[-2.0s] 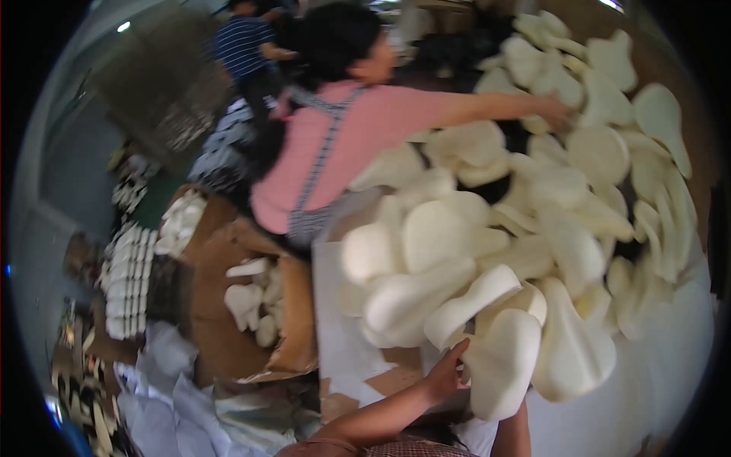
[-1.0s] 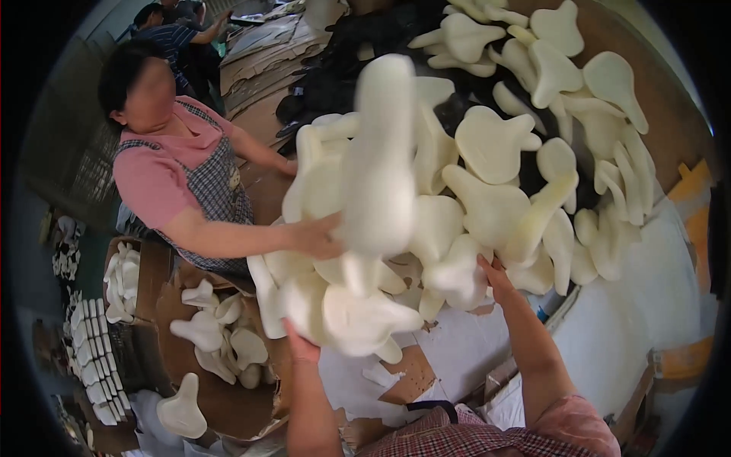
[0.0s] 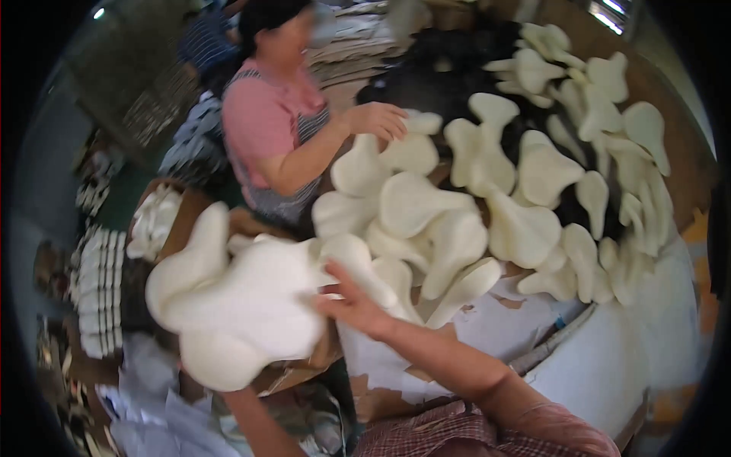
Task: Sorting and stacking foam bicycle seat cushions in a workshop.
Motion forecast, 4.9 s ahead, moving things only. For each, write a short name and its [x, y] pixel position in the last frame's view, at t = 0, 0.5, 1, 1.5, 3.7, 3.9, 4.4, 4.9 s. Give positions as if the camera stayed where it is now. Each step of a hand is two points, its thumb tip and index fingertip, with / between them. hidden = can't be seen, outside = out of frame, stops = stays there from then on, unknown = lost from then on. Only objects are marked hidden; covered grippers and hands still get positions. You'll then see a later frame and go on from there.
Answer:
bunch of cream foam seat cushions: [242, 303] [267, 274] [267, 274] hidden hidden hidden hidden hidden
bunch of cream foam seat cushions: [411, 263] [393, 255] [366, 267] [276, 263] hidden hidden hidden hidden
large bunch of cream foam seat cushions: [617, 240] [617, 240] [617, 240] [617, 240] [621, 250] [610, 259] [579, 267] [559, 258]
left hand: [205, 335]/[228, 317] [312, 295]/[312, 296] [348, 312]/[347, 307] [250, 365]/[250, 362] [627, 211]/[615, 201] [606, 231]/[602, 229] [381, 181]/[365, 172] [509, 166]/[495, 142]
right hand: [321, 304]/[329, 268] [498, 254]/[507, 252] [448, 279]/[450, 265] [306, 250]/[312, 239] [630, 281]/[627, 281] [620, 289]/[623, 280] [447, 284]/[433, 259] [611, 287]/[614, 299]

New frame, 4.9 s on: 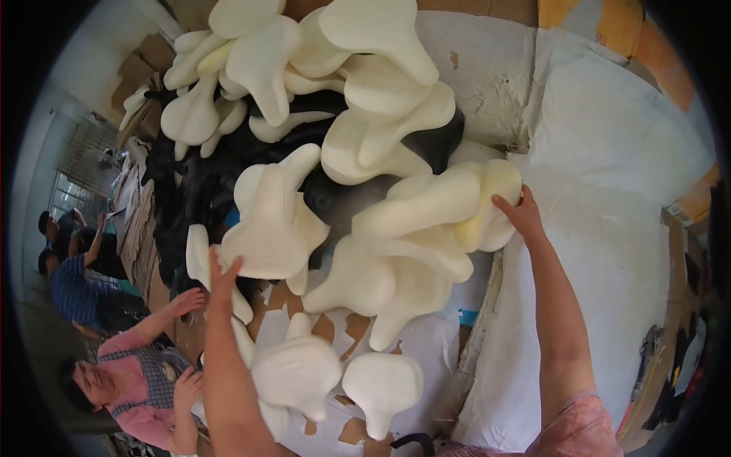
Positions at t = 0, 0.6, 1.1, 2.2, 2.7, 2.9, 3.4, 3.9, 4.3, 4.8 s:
large bunch of cream foam seat cushions: [405, 234] [358, 235] [246, 360] [297, 350] [272, 365] [267, 372] [237, 453] outside outside hidden
small stack of cream foam seat cushions: hidden hidden hidden hidden hidden hidden [248, 423] [308, 379] [274, 379] outside
left hand: [239, 261]/[216, 248] [306, 312]/[274, 285] outside/[246, 451] [287, 416]/[292, 414] outside [275, 447]/[253, 436] outside [366, 425]/[351, 421] [286, 405]/[291, 392] outside
right hand: [501, 194]/[524, 187] [471, 197]/[482, 192] [316, 409]/[272, 395] [384, 276]/[392, 262] [247, 293]/[255, 287] [234, 329]/[242, 323] [231, 445]/[232, 432] [318, 302]/[331, 281] [307, 342]/[312, 331] outside/[263, 454]

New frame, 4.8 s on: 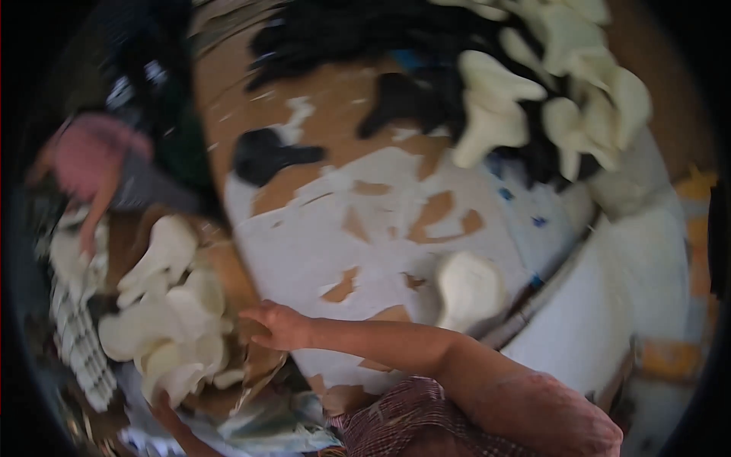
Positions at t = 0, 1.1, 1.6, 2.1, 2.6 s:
small stack of cream foam seat cushions: [166, 337] hidden [185, 317] [185, 317] hidden
pair of cream foam seat cushions: [493, 105] [507, 92] [462, 150] [347, 255] [177, 353]
bunch of cream foam seat cushions: [594, 120] [597, 130] [572, 144] [486, 184] [188, 289]
left hand: [171, 400]/[164, 396] [488, 92]/[475, 86] [441, 176]/[433, 157] [321, 297]/[295, 247] [184, 373]/[189, 367]
right hand: [265, 332]/[252, 305] [612, 128]/[608, 129] [572, 179]/[567, 172] [467, 247]/[466, 224] [225, 318]/[220, 279]

